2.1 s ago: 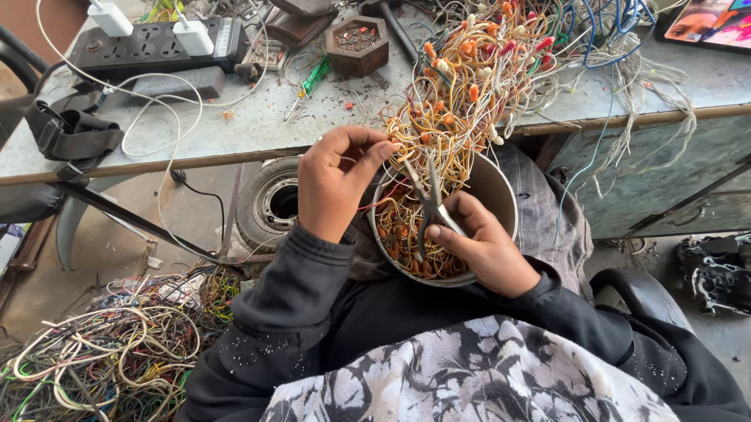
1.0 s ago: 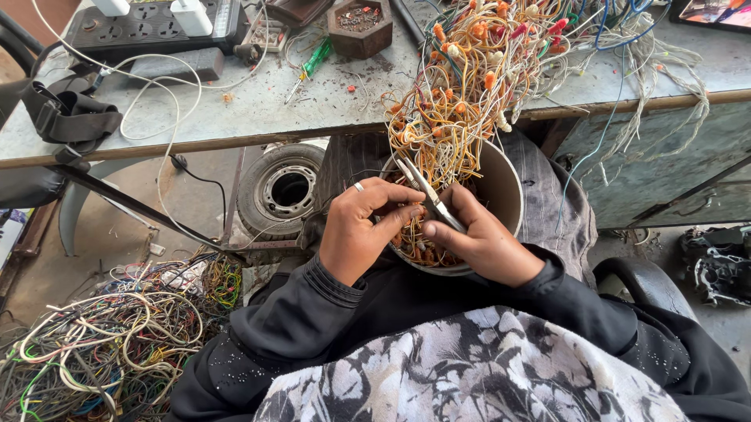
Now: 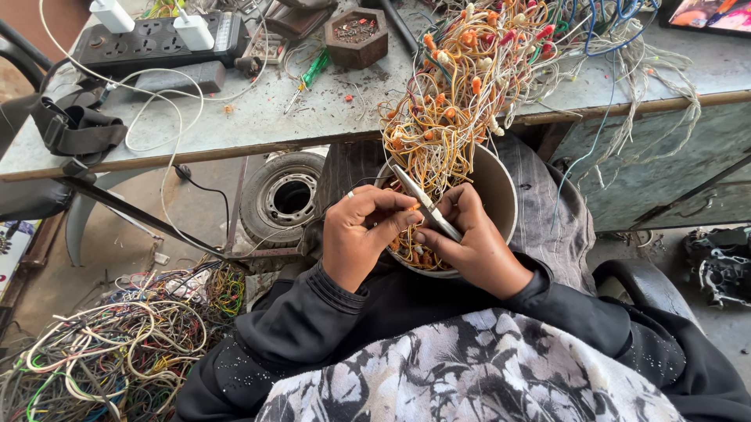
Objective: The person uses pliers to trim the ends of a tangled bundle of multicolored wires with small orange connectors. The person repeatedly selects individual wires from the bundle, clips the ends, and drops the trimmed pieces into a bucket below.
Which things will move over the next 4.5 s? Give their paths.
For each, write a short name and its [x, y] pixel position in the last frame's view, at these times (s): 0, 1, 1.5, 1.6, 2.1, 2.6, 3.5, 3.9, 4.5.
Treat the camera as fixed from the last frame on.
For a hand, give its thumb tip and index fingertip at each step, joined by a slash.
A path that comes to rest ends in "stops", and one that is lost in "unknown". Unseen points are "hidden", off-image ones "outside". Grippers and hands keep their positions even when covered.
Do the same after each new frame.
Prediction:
wire with orange connector: hidden hidden hidden hidden hidden hidden [392, 147] [400, 165] [408, 202]
left hand: [416, 215]/[411, 204] [410, 209]/[408, 198] [417, 216]/[415, 202] [420, 216]/[418, 203] [419, 220]/[417, 210] [404, 206]/[399, 195] [390, 156]/[387, 144] [397, 171]/[391, 166] [405, 211]/[405, 201]
right hand: [419, 236]/[444, 211] [428, 232]/[432, 214] [428, 229]/[431, 218] [428, 226]/[432, 220] [422, 242]/[432, 224] [424, 227]/[440, 214] [428, 227]/[435, 219] [425, 231]/[423, 213] [424, 231]/[431, 223]

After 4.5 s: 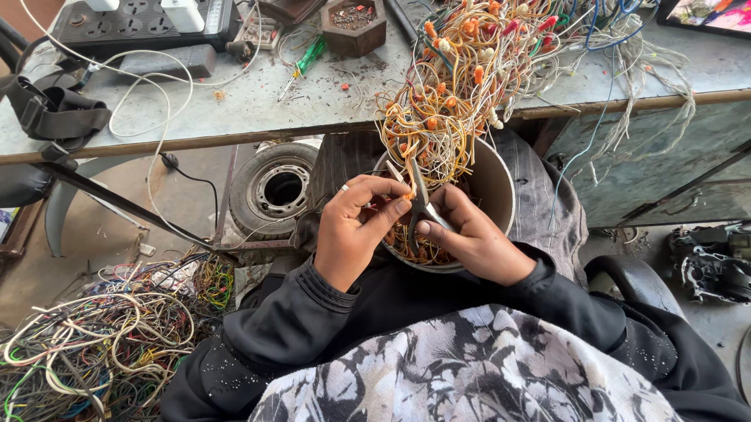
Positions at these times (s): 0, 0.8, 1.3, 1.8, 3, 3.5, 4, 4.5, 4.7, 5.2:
metal needle-nose pliers: [421, 203] [423, 201] [425, 202] [427, 196] [467, 177] [457, 181] [438, 194] [433, 196] stops
wire with orange connector: hidden hidden hidden hidden hidden [424, 128] [400, 125] [419, 176] [419, 186] [413, 196]
left hand: [405, 204]/[405, 194] [410, 211]/[410, 200] [404, 207]/[406, 196] [393, 200]/[398, 185] [426, 131]/[439, 115] [422, 140]/[422, 123] [407, 127]/[395, 115] [423, 179]/[409, 176] [419, 191]/[409, 192] [413, 202]/[404, 201]
right hand: [423, 226]/[429, 217] [416, 230]/[422, 200] [414, 243]/[420, 205] [432, 217]/[434, 201] [472, 186]/[455, 173] [460, 195]/[451, 183] [441, 205]/[428, 201] [431, 214]/[426, 205] [427, 217]/[427, 210] [427, 217]/[426, 212]

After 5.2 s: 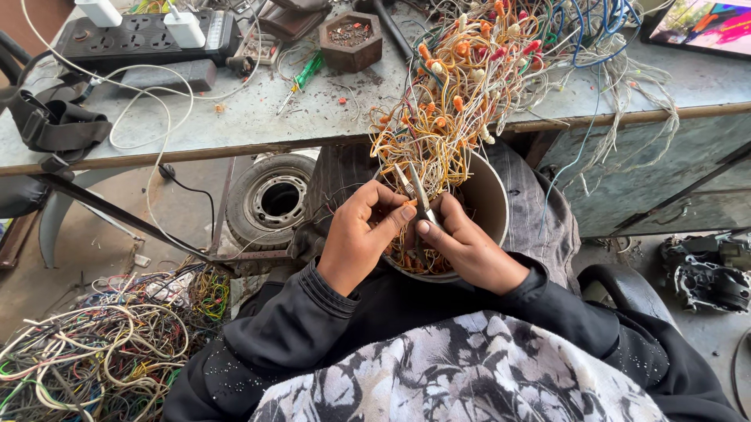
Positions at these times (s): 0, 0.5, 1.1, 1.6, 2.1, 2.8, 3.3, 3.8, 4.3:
metal needle-nose pliers: [424, 206] [429, 204] [472, 183] [464, 186] [442, 193] [418, 210] [423, 207] [420, 206] [431, 204]
wire with white connector: hidden hidden hidden hidden [417, 185] [390, 166] [411, 201] [408, 200] [418, 207]
left hand: [410, 210]/[401, 208] [417, 217]/[406, 212] [411, 212]/[407, 194] [422, 190]/[421, 174] [416, 188]/[408, 181] [385, 168]/[380, 159] [405, 203]/[405, 193] [407, 207]/[405, 193] [406, 209]/[410, 197]
right hand: [423, 224]/[422, 220] [412, 246]/[429, 208] [452, 201]/[462, 185] [454, 205]/[460, 188] [445, 214]/[438, 188] [427, 233]/[419, 205] [429, 229]/[418, 205] [429, 224]/[415, 196] [420, 239]/[420, 209]

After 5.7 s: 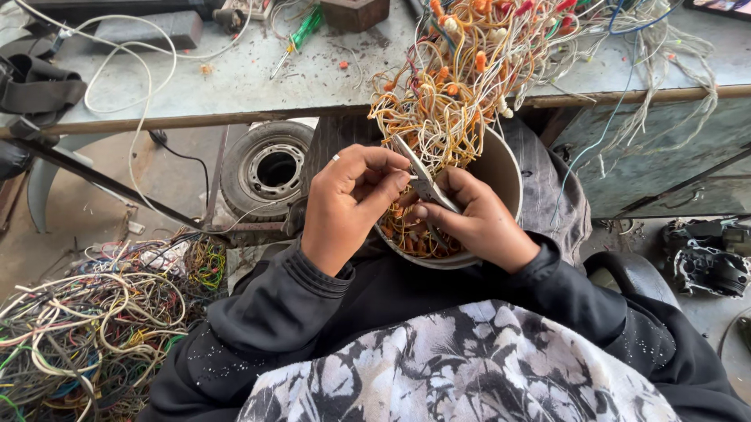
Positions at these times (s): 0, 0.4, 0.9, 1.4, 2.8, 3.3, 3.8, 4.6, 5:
left hand: [401, 177]/[399, 166] [404, 182]/[404, 169] [411, 189]/[409, 174] [411, 191]/[409, 179] [414, 193]/[403, 191] [406, 183]/[395, 186] [408, 185]/[395, 185] [415, 194]/[408, 189] [405, 182]/[410, 191]
right hand: [421, 210]/[419, 193] [424, 206]/[417, 192] [423, 209]/[421, 199] [420, 214]/[426, 190] [414, 222]/[426, 201] [425, 211]/[415, 198] [431, 206]/[419, 197] [415, 228]/[419, 215] [417, 225]/[421, 191]

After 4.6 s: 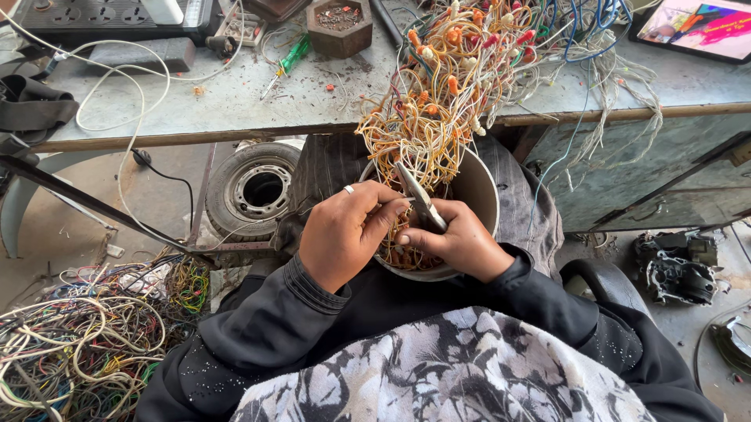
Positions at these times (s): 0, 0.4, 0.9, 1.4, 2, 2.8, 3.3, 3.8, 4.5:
metal needle-nose pliers: [422, 204] [417, 201] [407, 203] [412, 200] [405, 202] [412, 201] [422, 201] [421, 197] [410, 193]
wire with white connector: [407, 199] [403, 196] [392, 188] [396, 190] [387, 190] [390, 201] [400, 201] [397, 197] [393, 195]
left hand: [402, 205]/[396, 201] [393, 194]/[398, 203] [384, 189]/[380, 195] [391, 194]/[385, 194] [383, 197]/[381, 200] [389, 206]/[379, 209] [388, 200]/[402, 203] [396, 206]/[384, 208] [385, 189]/[396, 215]
right hand: [402, 240]/[405, 227] [404, 236]/[408, 204] [410, 227]/[396, 224] [415, 217]/[416, 233] [415, 234]/[395, 211] [412, 220]/[411, 230] [408, 244]/[405, 228] [407, 225]/[408, 207] [415, 214]/[412, 214]

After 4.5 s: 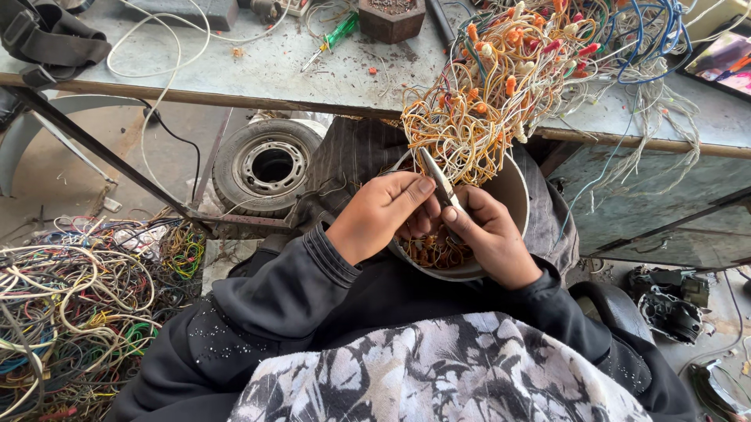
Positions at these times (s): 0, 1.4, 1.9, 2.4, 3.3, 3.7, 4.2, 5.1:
left hand: [428, 182]/[432, 210] [423, 196]/[413, 190] [430, 191]/[424, 186] [426, 186]/[414, 190] [425, 197]/[415, 194] [430, 198]/[421, 192] [431, 190]/[416, 190] [430, 186]/[431, 215]
right hand: [448, 211]/[442, 211] [445, 208]/[450, 217] [447, 216]/[444, 211] [449, 214]/[442, 213] [444, 223]/[449, 197] [436, 227]/[436, 209] [443, 216]/[434, 208] [456, 215]/[441, 221]

